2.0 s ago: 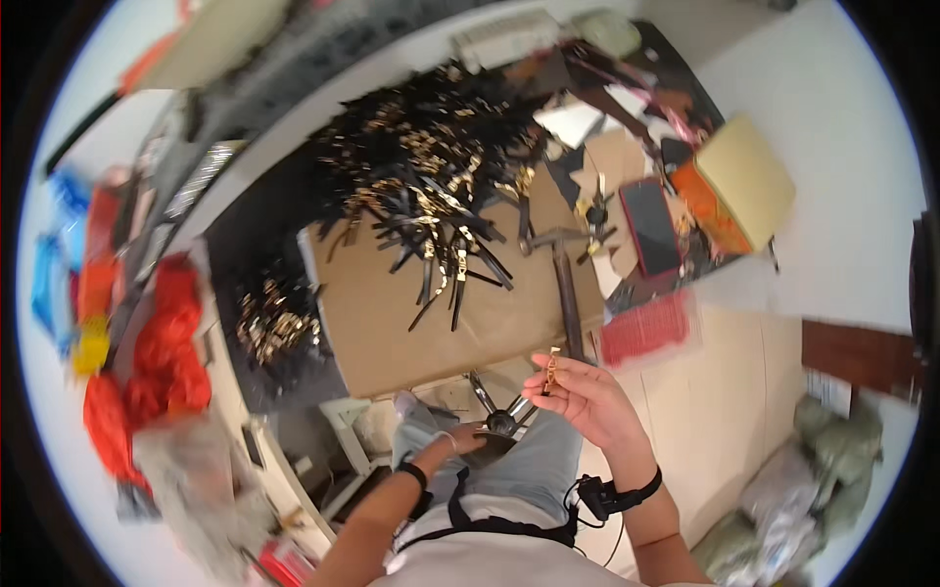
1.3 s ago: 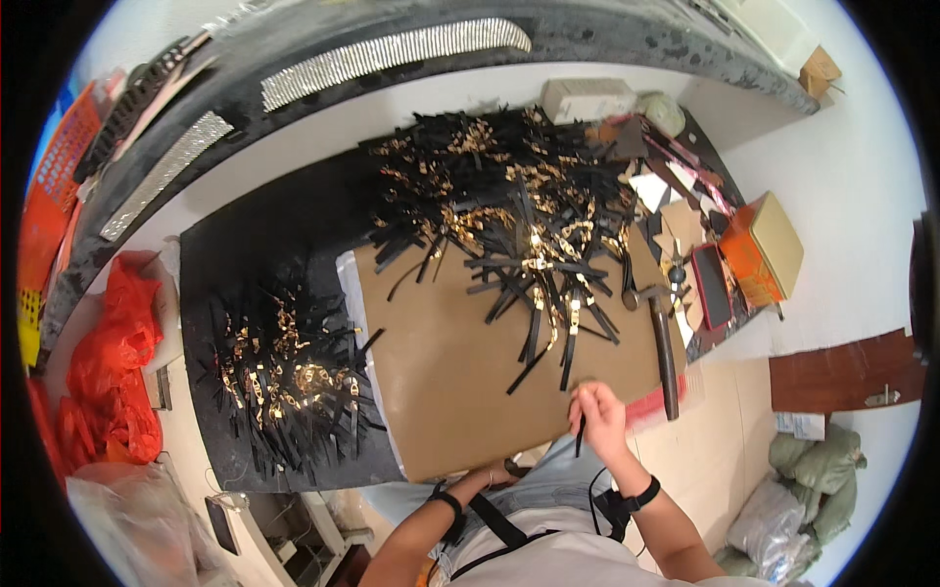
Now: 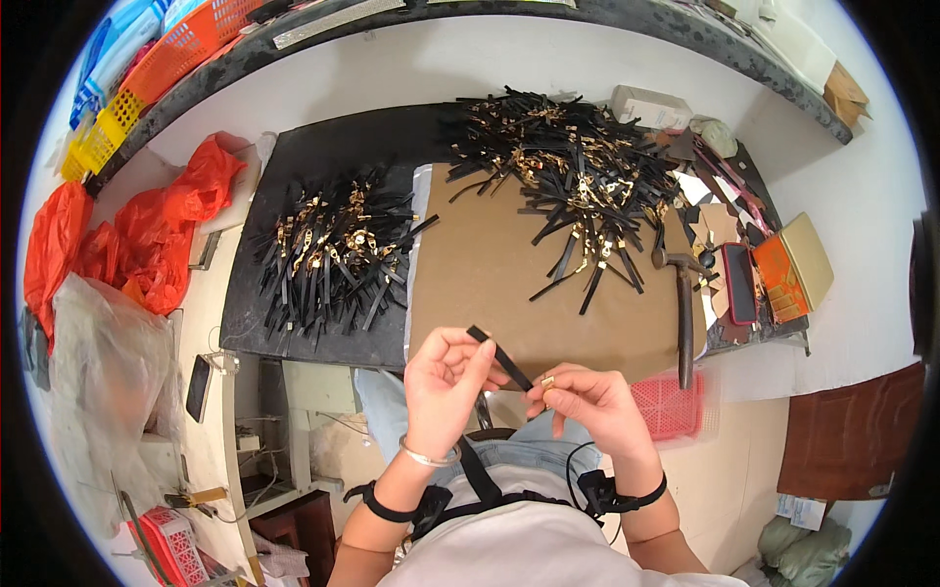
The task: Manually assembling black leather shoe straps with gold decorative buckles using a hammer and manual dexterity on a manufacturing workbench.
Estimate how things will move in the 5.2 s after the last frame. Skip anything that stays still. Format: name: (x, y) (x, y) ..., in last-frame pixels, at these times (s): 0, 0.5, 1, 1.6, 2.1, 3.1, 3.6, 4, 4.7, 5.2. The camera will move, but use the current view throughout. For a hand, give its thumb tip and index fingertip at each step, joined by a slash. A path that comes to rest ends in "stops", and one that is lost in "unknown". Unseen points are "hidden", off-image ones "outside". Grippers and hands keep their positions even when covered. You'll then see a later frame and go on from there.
black strap with gold buckle: (540, 384) (521, 391) (493, 387) (491, 398) (490, 392) (499, 402) (496, 403) (508, 411) (511, 407) (518, 407)
left hand: (491, 343)/(485, 339) (470, 368)/(481, 361) (474, 373)/(489, 352) (480, 398)/(485, 383) (476, 389)/(477, 382) (487, 415)/(482, 398) (490, 414)/(479, 401) (502, 426)/(496, 408) (484, 417)/(495, 411) (498, 432)/(508, 414)
right hand: (547, 390)/(531, 389) (529, 408)/(524, 395) (504, 398)/(501, 378) (502, 408)/(496, 390) (501, 399)/(500, 382) (505, 402)/(502, 381) (501, 402)/(499, 381) (510, 411)/(509, 390) (517, 418)/(513, 409) (517, 410)/(515, 405)

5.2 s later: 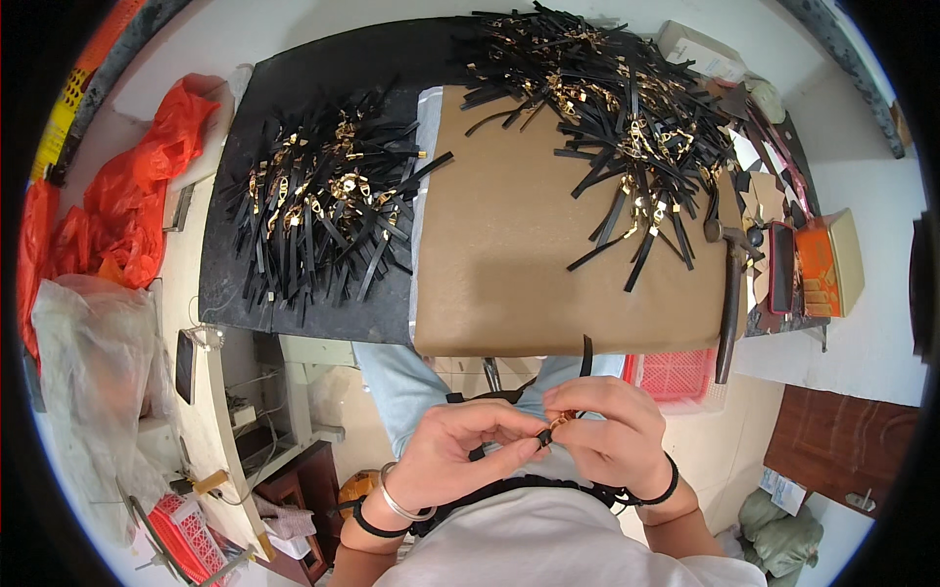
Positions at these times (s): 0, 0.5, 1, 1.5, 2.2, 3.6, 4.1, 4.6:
hammer with dark handle: (733, 286) (733, 286) (733, 286) (733, 286) (734, 270) (728, 314) (713, 310) (720, 307)
black strap with gold buckle: (558, 423) (557, 426) (540, 435) (547, 433) (563, 298) (500, 253) hidden hidden
black strap with gold buckle: (630, 230) (630, 230) (630, 230) (630, 230) (630, 230) (630, 230) (618, 217) (572, 259)
left hand: (532, 452)/(544, 429) (523, 445)/(530, 429) (528, 447)/(528, 435) (540, 452)/(526, 431) (544, 313)/(537, 303) (490, 263)/(478, 257) (617, 228)/(590, 226) (549, 269)/(531, 258)
right hand: (554, 424)/(557, 428) (555, 436)/(552, 406) (552, 436)/(549, 425) (559, 436)/(572, 417) (726, 274)/(744, 259) (729, 298)/(733, 282) (703, 301)/(709, 283) (712, 297)/(718, 282)

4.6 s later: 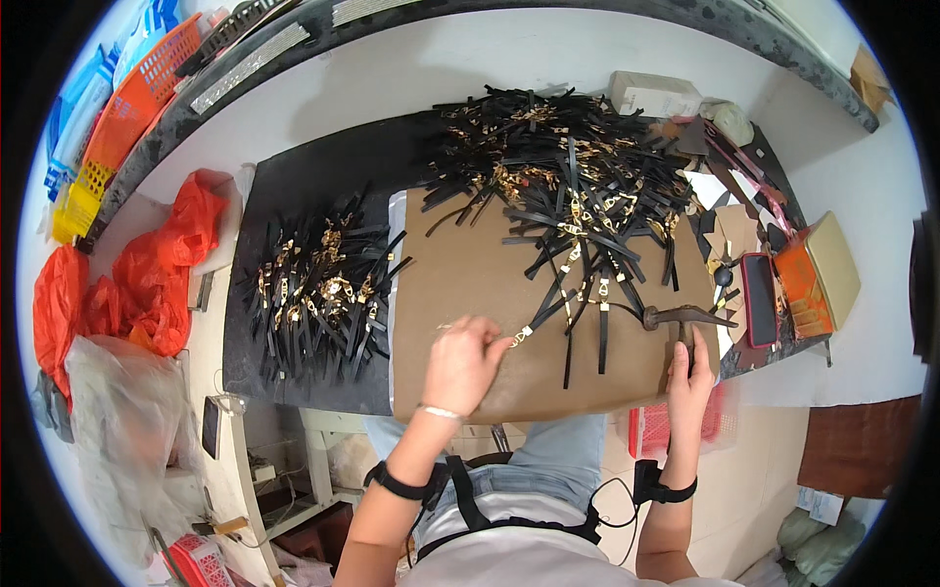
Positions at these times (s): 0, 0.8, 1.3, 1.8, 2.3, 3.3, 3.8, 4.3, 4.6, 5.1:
hammer with dark handle: (686, 355) (570, 396) (629, 412) (647, 407) (576, 405) (682, 381) (683, 367) (685, 367) (685, 366) (670, 364)
black strap with gold buckle: (521, 336) (510, 363) (516, 360) (516, 360) (516, 360) (457, 334) hidden hidden hidden hidden
black strap with gold buckle: (570, 320) (570, 320) (570, 320) (563, 325) (457, 358) (440, 331) hidden hidden hidden hidden
black strap with gold buckle: hidden hidden hidden hidden hidden hidden hidden (501, 320) (496, 325) (453, 357)
left hand: (507, 345)/(490, 337) (481, 392)/(481, 385) (562, 298)/(578, 292) (566, 308)/(578, 303) (462, 368)/(456, 357) (443, 354)/(437, 341) (592, 298)/(556, 281) (482, 337)/(484, 297) (482, 347)/(470, 337) (483, 316)/(478, 317)
right hand: (680, 346)/(689, 329) (553, 393)/(557, 360) (614, 409)/(631, 376) (635, 404)/(652, 373) (574, 402)/(584, 377) (681, 368)/(693, 345) (678, 358)/(688, 338) (681, 359)/(694, 336) (688, 357)/(698, 336) (668, 357)/(678, 329)

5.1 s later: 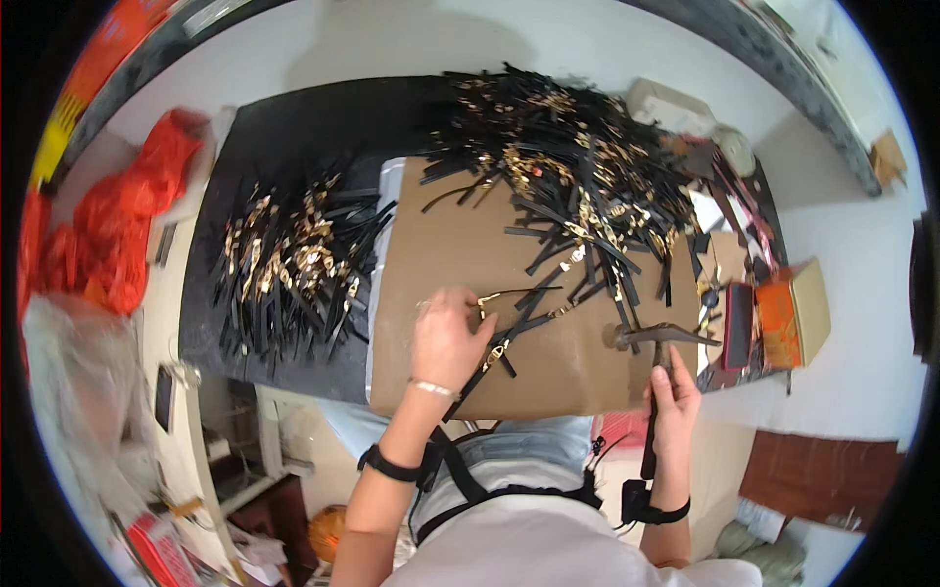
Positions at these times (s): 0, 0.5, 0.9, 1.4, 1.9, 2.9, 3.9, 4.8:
hammer with dark handle: (660, 379) (584, 384) (550, 364) (512, 374) (495, 355) (609, 341) (632, 369) (645, 350)
black strap with gold buckle: (482, 302) (439, 321) (436, 331) (435, 340) (432, 350) (422, 347) hidden hidden
black strap with gold buckle: (560, 311) (560, 311) (560, 311) (560, 311) (560, 311) (543, 323) hidden hidden
left hand: (480, 306)/(473, 305) (426, 328)/(429, 328) (423, 357)/(412, 338) (410, 364)/(410, 348) (416, 386)/(418, 368) (508, 350)/(497, 345) (287, 243)/(265, 207) outside
right hand: (655, 369)/(666, 343) (566, 393)/(576, 361) (532, 373)/(537, 336) (490, 383)/(486, 355) (475, 364)/(473, 334) (591, 345)/(598, 319) (624, 366)/(636, 348) (639, 353)/(649, 329)

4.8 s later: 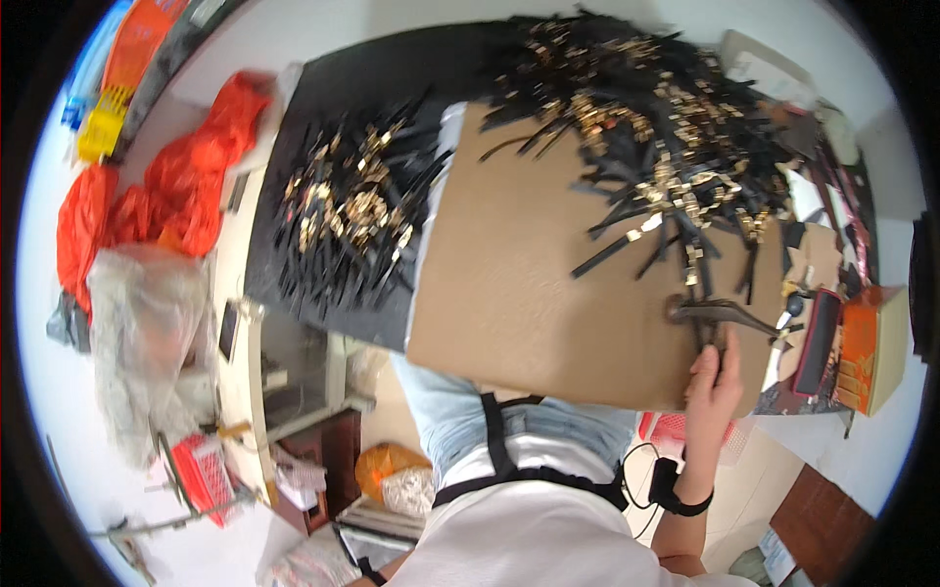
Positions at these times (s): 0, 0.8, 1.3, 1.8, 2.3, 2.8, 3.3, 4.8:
hammer with dark handle: (709, 349) (725, 347) (710, 364) (700, 358) (699, 353) (709, 350) (712, 353) (548, 319)
black strap with gold buckle: hidden hidden hidden hidden hidden (571, 269) (563, 270) (489, 307)
black strap with gold buckle: hidden hidden hidden hidden hidden (564, 287) (550, 287) (507, 335)
left hand: (415, 552)/(415, 553) (399, 495)/(411, 496) (267, 468)/(278, 483) (464, 338)/(460, 300) (630, 204)/(649, 192) (541, 289)/(533, 270) (528, 288)/(518, 280) (464, 358)/(448, 343)
right hand: (702, 352)/(719, 325) (721, 347)/(734, 324) (701, 365)/(720, 341) (689, 354)/(708, 332) (690, 353)/(706, 329) (705, 345)/(716, 322) (709, 346)/(722, 323) (526, 333)/(522, 292)

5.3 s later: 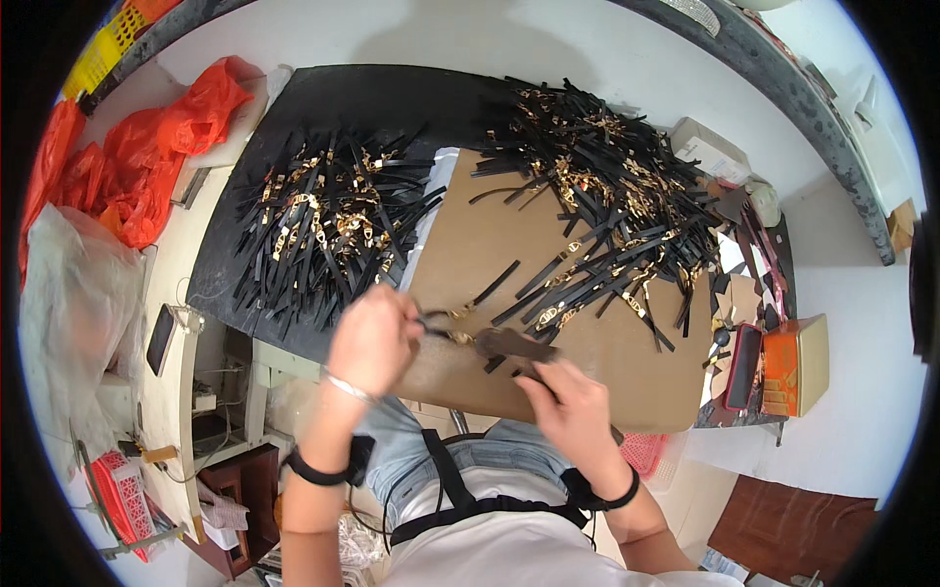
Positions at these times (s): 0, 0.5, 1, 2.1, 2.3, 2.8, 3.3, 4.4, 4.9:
hammer with dark handle: (551, 379) (642, 388) (629, 403) (617, 381) (650, 388) (638, 389) (637, 388) (529, 347) (516, 339)
black strap with gold buckle: (548, 316) (548, 316) (494, 345) (490, 336) (472, 329) hidden hidden hidden hidden
black strap with gold buckle: (571, 248) (571, 248) (571, 248) (571, 248) (571, 248) (571, 248) (566, 278) (456, 320) (457, 325)
left hand: (412, 330)/(405, 316) (500, 341)/(482, 331) (461, 383)/(448, 380) (453, 356)/(446, 355) (430, 330)/(422, 329) (505, 301)/(494, 288) (549, 312)/(533, 303) (440, 346)/(420, 340) (446, 346)/(421, 339)
right hand: (522, 385)/(523, 347) (637, 383)/(648, 358) (614, 402)/(630, 375) (601, 380)/(617, 351) (641, 384)/(654, 358) (629, 386)/(641, 362) (627, 388)/(640, 363) (514, 351)/(518, 316) (496, 343)/(497, 314)

